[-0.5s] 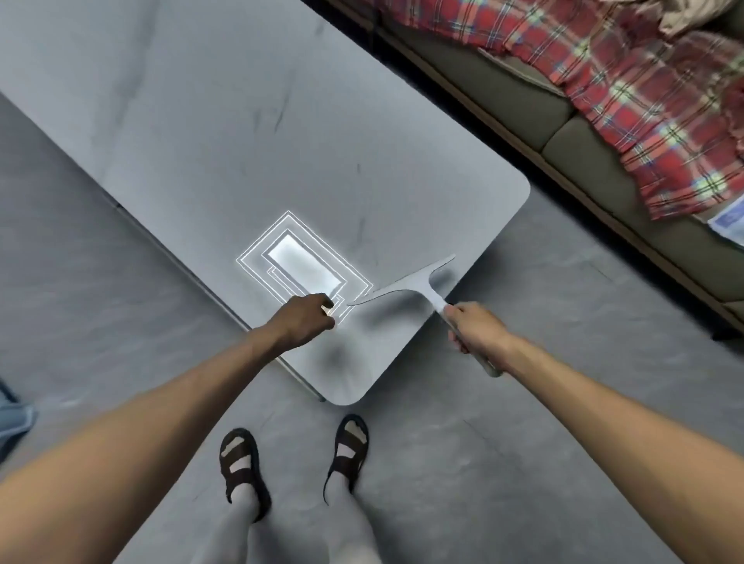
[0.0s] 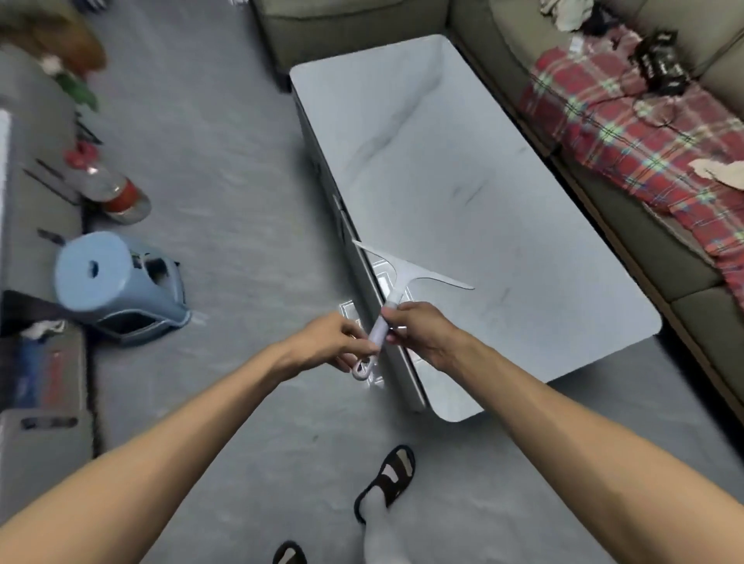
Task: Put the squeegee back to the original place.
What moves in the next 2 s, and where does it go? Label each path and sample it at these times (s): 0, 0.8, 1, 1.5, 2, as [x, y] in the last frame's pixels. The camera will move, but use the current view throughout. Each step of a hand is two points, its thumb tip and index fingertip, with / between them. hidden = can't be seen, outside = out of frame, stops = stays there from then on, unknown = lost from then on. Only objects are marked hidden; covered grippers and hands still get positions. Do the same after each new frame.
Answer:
white squeegee: [399, 287] outside outside outside outside
left hand: [368, 354]/[363, 358] outside outside outside outside
right hand: [374, 319]/[375, 324] outside outside outside outside

